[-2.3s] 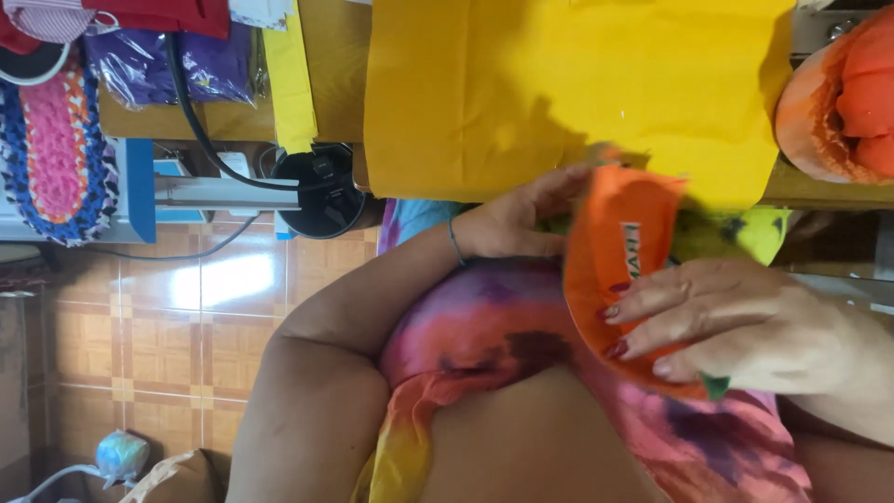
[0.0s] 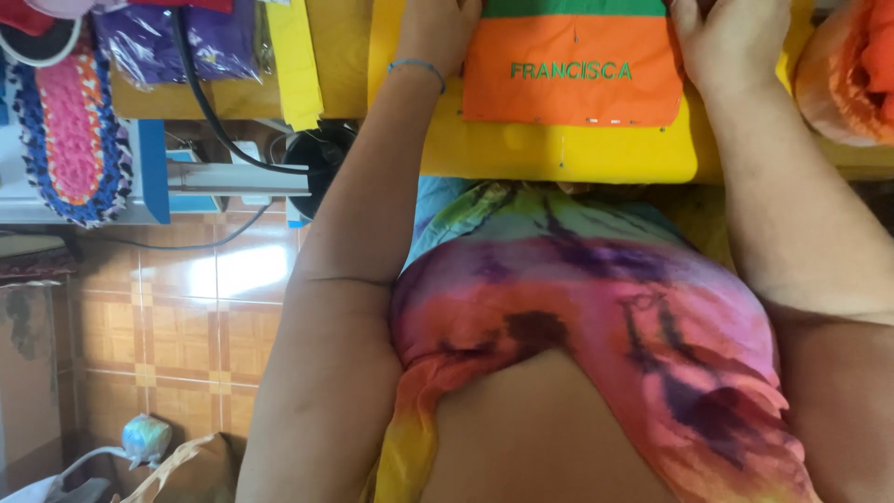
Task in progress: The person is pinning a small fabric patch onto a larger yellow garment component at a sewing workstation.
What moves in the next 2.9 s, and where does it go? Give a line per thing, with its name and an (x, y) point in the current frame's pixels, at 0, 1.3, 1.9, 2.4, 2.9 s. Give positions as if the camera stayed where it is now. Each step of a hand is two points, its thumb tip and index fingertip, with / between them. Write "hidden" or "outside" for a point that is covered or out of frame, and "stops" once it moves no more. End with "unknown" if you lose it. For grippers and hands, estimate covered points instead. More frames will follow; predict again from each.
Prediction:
left hand: (480, 5)/(455, 22) outside stops

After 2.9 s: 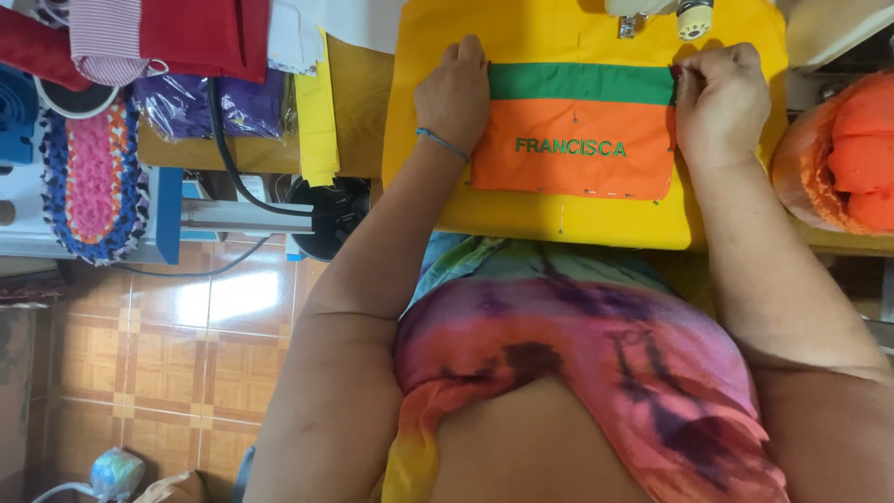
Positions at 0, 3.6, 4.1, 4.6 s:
right hand: (689, 69)/(682, 63) (699, 120)/(686, 105) (646, 139)/(669, 71) (641, 142)/(663, 80)

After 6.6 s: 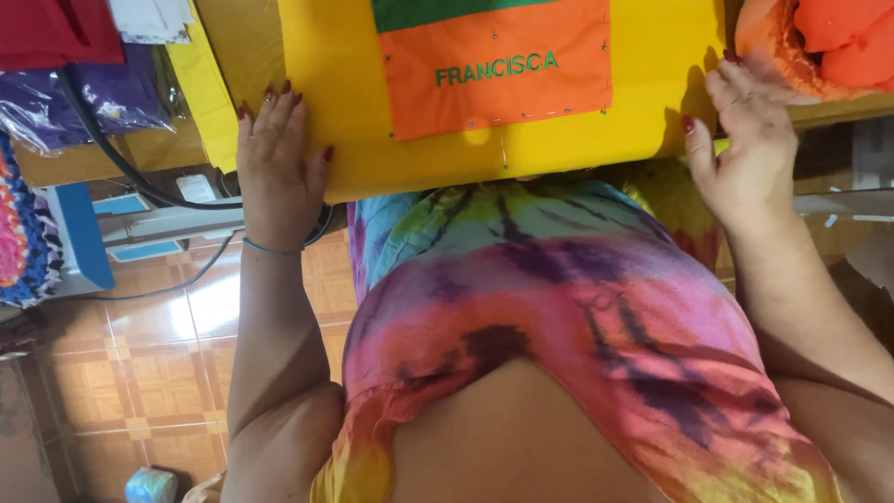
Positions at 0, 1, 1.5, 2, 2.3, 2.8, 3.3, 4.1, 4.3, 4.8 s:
left hand: (323, 142)/(303, 101) (437, 159)/(369, 78) (450, 163)/(378, 84) (454, 159)/(378, 85) (458, 158)/(382, 86) (446, 153)/(378, 77) (448, 156)/(382, 80) stops
right hand: (699, 122)/(713, 74) (573, 138)/(629, 40) (571, 143)/(623, 46) (573, 145)/(620, 48) (576, 146)/(623, 47) (574, 138)/(626, 41) (576, 141)/(620, 41) stops

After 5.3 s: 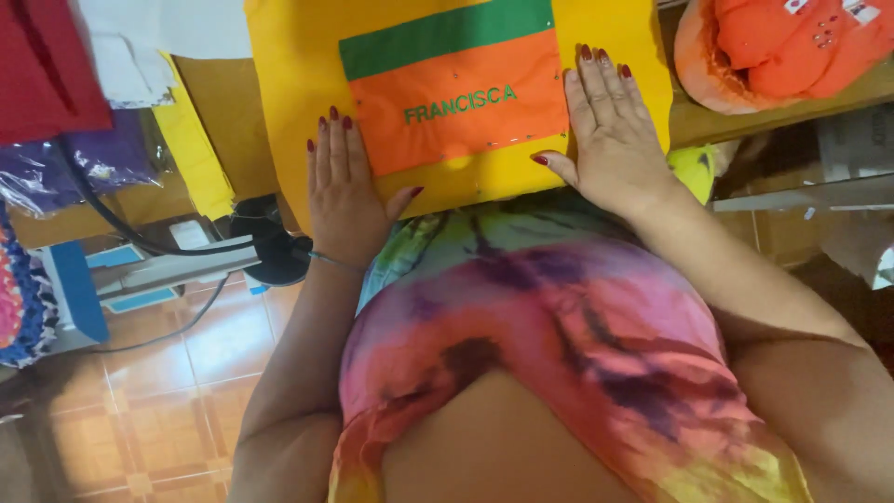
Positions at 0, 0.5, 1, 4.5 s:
right hand: (536, 159)/(572, 70) (538, 163)/(570, 73) (541, 164)/(571, 77) (535, 80)/(519, 27)

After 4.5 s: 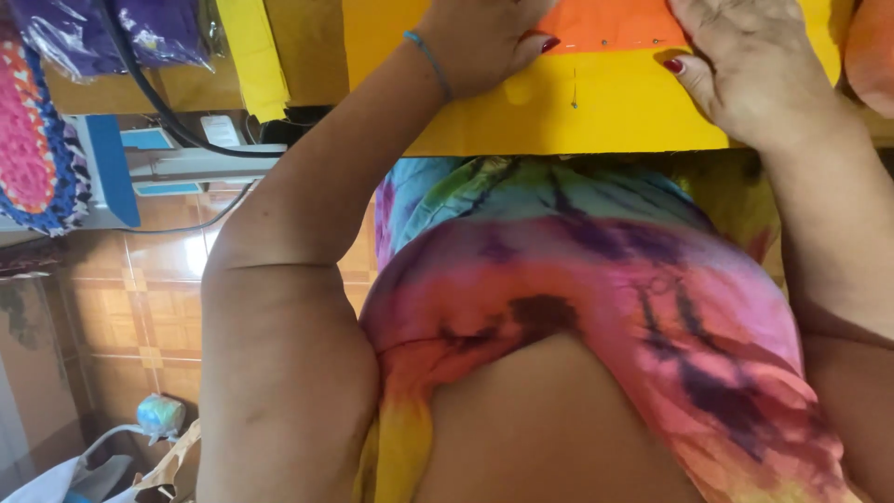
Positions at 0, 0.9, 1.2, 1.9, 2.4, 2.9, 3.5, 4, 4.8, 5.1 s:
right hand: (670, 62)/outside (664, 107)/outside (662, 108)/outside (633, 131)/(641, 32) (632, 132)/(640, 34) (631, 143)/(639, 38) (631, 145)/(639, 37) (633, 149)/(638, 38) (634, 159)/(640, 38) (633, 160)/(638, 39)

